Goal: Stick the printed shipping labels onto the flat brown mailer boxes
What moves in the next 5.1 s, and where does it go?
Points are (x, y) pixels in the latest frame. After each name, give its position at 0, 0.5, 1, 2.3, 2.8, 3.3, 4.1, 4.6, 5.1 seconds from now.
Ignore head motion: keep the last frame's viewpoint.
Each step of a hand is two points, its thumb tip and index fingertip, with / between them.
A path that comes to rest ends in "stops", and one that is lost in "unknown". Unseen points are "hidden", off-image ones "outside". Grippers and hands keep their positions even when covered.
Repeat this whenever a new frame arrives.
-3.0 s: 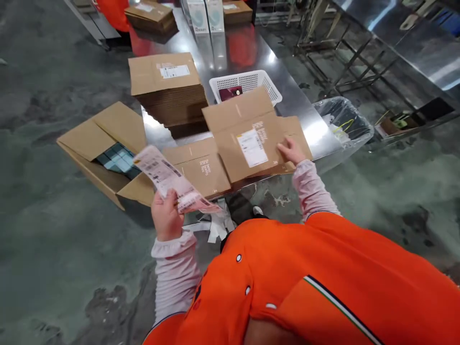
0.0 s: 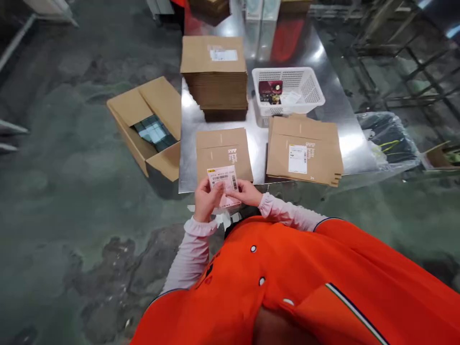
strip of shipping labels: (224, 185) (220, 190) (229, 205) (272, 157) (273, 150) (248, 180) (226, 204) hidden hidden
flat brown mailer box: (223, 155) (223, 155) (223, 155) (298, 146) (318, 141) (321, 142) (321, 142) (321, 142) hidden
flat brown mailer box: hidden hidden hidden (221, 156) (221, 156) (221, 156) (221, 156) (222, 157) (304, 126)
left hand: (225, 182)/(222, 180) (213, 181)/(216, 181) (234, 214)/(233, 214) (270, 141)/(275, 144) (279, 153)/(275, 154) (245, 175)/(240, 176) (226, 210)/(226, 207) unknown
right hand: (222, 192)/(221, 187) (212, 177)/(215, 177) (216, 153)/(220, 142) (350, 140)/(348, 144) (326, 143)/(321, 150) (242, 178)/(240, 175) (215, 154)/(217, 141) (239, 169)/(243, 162) (326, 138)/(335, 130)

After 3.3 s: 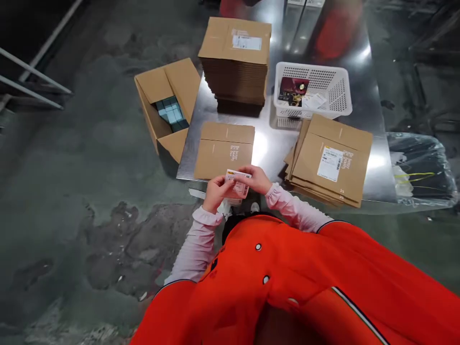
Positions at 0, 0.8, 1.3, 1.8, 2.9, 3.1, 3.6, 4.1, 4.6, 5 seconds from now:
strip of shipping labels: (238, 184) (216, 200) hidden hidden (210, 182) (216, 184) (198, 188) (199, 150) (221, 164) (210, 177)
flat brown mailer box: (225, 151) (225, 151) (224, 152) (316, 137) (323, 156) (323, 156) (323, 156) (323, 156) hidden hidden
flat brown mailer box: hidden hidden hidden (226, 151) (226, 151) (226, 151) (226, 151) (233, 147) (331, 158) (331, 158)
left hand: (235, 179)/(232, 178) (214, 207)/(216, 204) unknown
right hand: (232, 180)/(233, 176) (218, 148)/(223, 135) (238, 168)/(244, 162) (336, 157)/(350, 149) (210, 168)/(212, 168) (218, 156)/(221, 157) (213, 195)/(208, 181) (247, 161)/(257, 154) (262, 168)/(274, 152) (210, 172)/(214, 168)

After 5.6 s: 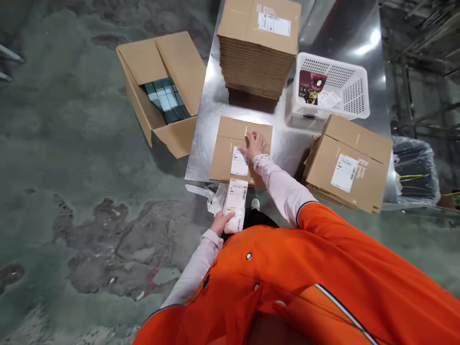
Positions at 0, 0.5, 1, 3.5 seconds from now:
strip of shipping labels: (235, 205) (220, 171) (231, 149) (246, 154)
flat brown mailer box: (241, 151) (244, 152) (322, 132) hidden
flat brown mailer box: hidden hidden (255, 151) (369, 157)
left hand: (237, 212)/(234, 210) (220, 161)/(219, 161) (229, 153)/(230, 146) (246, 162)/(243, 152)
right hand: (239, 146)/(244, 135) (255, 176)/(255, 170) (354, 171)/(360, 159) (387, 176)/(411, 163)

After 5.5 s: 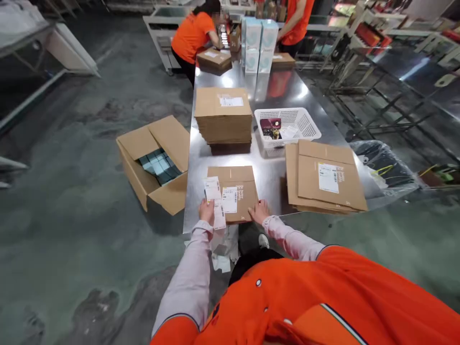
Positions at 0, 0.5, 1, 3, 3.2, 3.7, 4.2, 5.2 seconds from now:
strip of shipping labels: hidden (217, 204) (226, 245) (230, 205) (245, 212) (232, 230) hidden hidden
flat brown mailer box: (232, 194) (319, 163) (335, 187) hidden hidden hidden hidden hidden
flat brown mailer box: hidden (236, 197) (236, 197) (325, 168) (326, 175) stops
flat brown mailer box: hidden hidden hidden (232, 195) (232, 195) (232, 195) (232, 195) (253, 167)
right hand: (251, 209)/(255, 200) (353, 179)/(357, 167) (228, 214)/(227, 212) (339, 175)/(352, 163) (259, 203)/(261, 189) (228, 219)/(230, 219) (228, 191)/(232, 177) (286, 190)/(291, 175)

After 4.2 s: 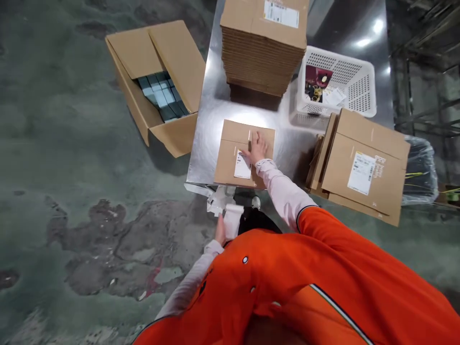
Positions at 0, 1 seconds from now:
flat brown mailer box: (245, 155) (300, 131)
right hand: (241, 149)/(250, 134) (323, 173)/(334, 156)

